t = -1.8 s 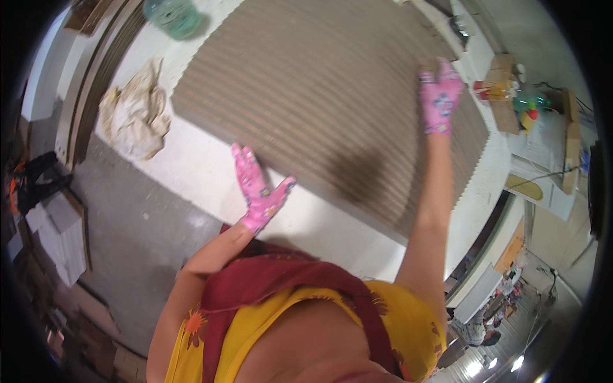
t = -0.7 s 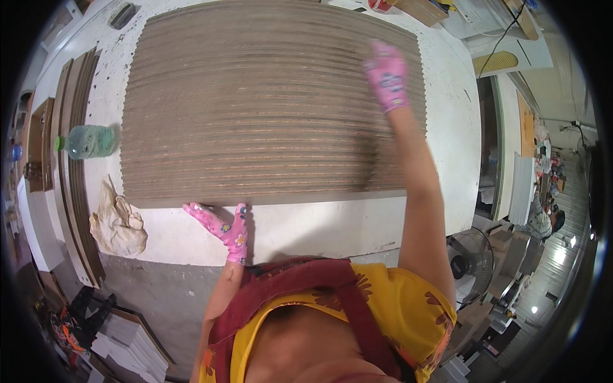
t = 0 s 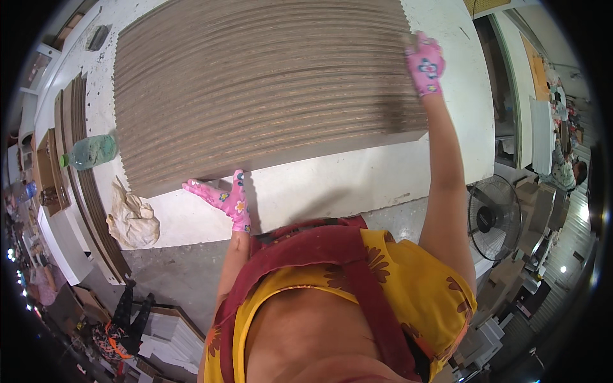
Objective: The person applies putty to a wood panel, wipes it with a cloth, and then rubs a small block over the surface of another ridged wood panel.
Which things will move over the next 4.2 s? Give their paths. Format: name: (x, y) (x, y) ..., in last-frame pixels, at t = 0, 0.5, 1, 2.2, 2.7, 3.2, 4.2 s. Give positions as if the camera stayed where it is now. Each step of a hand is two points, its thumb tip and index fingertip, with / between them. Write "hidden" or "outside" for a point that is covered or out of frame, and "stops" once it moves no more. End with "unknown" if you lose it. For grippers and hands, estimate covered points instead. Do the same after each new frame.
small tan sanding block: (410, 41) (360, 57) (302, 105) (381, 100) (204, 158) outside (222, 4)
left hand: (239, 171)/(188, 182) (230, 171)/(183, 186) (226, 172)/(181, 185) (237, 170)/(188, 182) (205, 172)/(164, 189) (206, 173)/(165, 187) (199, 188)/(160, 197)
right hand: (404, 47)/(412, 35) (358, 71)/(363, 59) (314, 118)/(311, 101) (381, 103)/(399, 82) (207, 169)/(195, 137) (311, 3)/outside (219, 11)/outside

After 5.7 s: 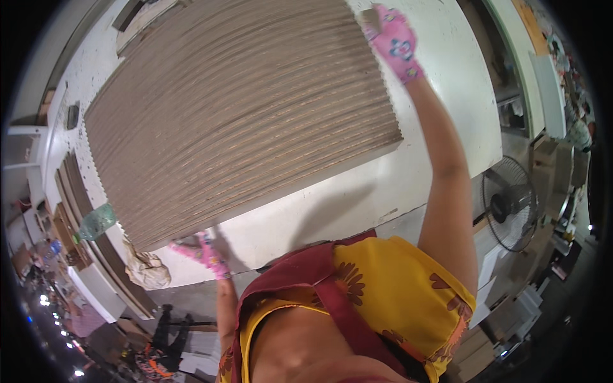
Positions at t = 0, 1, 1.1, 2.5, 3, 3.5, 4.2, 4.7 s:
small tan sanding block: (369, 19) (414, 106) (412, 118) outside (303, 144) (208, 209) (129, 142) (167, 221)
left hand: (200, 234)/(171, 243) (220, 221)/(189, 236) (220, 222)/(190, 237) (233, 211)/(196, 229) (232, 206)/(197, 218) (167, 228)/(148, 241) (167, 234)/(147, 240) (164, 255)/(145, 258)
right hand: (359, 22)/(372, 5) (402, 115)/(405, 84) (399, 128)/(399, 95) outside (299, 151)/(304, 113) (213, 216)/(195, 191) (134, 151)/(121, 134) (168, 222)/(164, 192)

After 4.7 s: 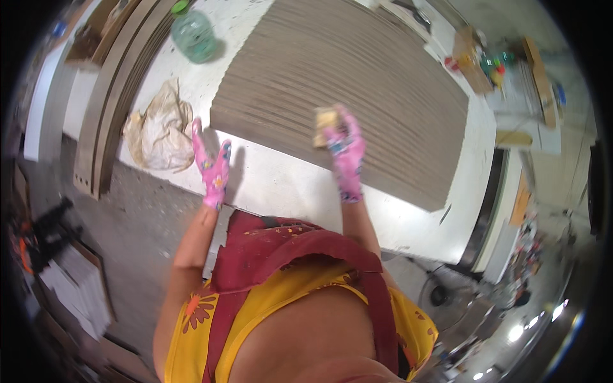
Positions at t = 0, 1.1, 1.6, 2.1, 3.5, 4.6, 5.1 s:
small tan sanding block: (327, 125) (155, 76) stops
stained cream cloth: (161, 132) (161, 132) (172, 128) (264, 189) (434, 175) (432, 147) (242, 47)
left hand: (231, 140)/(200, 121) (149, 79)/(143, 71) (164, 133)/(151, 111) (248, 214)/(237, 174) (227, 122)/(211, 81) (222, 64)/(237, 58) (223, 71)/(236, 60)
right hand: (326, 126)/(337, 107) (270, 178)/(264, 161) (275, 180)/(271, 163) (262, 176)/(255, 156) (427, 191)/(442, 185) (445, 147)/(444, 142) (242, 68)/(251, 48)

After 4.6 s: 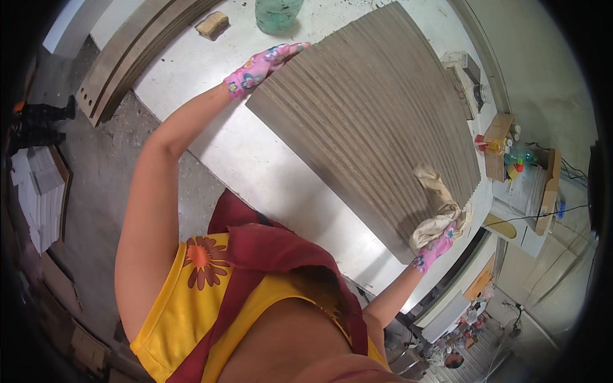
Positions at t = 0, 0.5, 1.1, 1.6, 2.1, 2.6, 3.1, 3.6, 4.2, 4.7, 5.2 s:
stained cream cloth: (439, 211) (326, 47) (451, 172) (327, 25) (453, 182) (395, 125) (467, 180) (464, 167) (467, 136) (453, 87) (414, 49)
left hand: (292, 46)/(306, 45) (289, 52)/(303, 47) (325, 22)/(334, 16) (309, 27)/(308, 31) (347, 56)/(366, 40) (344, 50)/(363, 36) (339, 46)/(358, 32) (366, 34)/(382, 21) (382, 49)/(393, 31) (389, 53)/(396, 32) (376, 43)/(388, 27)
right hand: (451, 217)/(450, 212) (308, 59)/(327, 45) (452, 180)/(452, 182) (331, 27)/(347, 14) (446, 198)/(457, 194) (415, 150)/(424, 141) (464, 184)/(467, 181) (461, 185)/(462, 187) (462, 131)/(472, 138) (428, 69)/(435, 66) (427, 71)/(427, 57)

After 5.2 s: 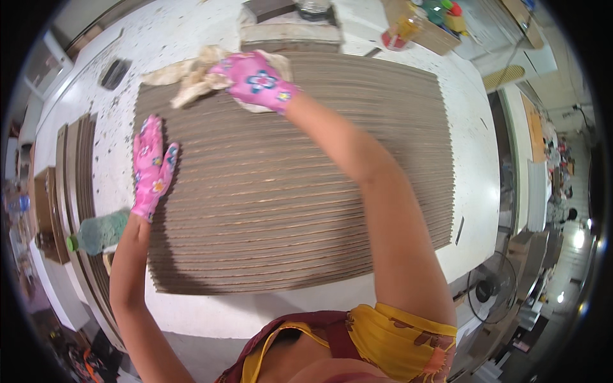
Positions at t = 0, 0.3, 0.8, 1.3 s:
stained cream cloth: (213, 77) (358, 61) (413, 74) (281, 81)
left hand: (171, 145)/(158, 119) (164, 146)/(154, 121) (179, 137)/(163, 111) (160, 189)/(140, 164)
right hand: (234, 85)/(218, 74) (382, 78)/(380, 66) (435, 97)/(439, 80) (308, 88)/(287, 77)

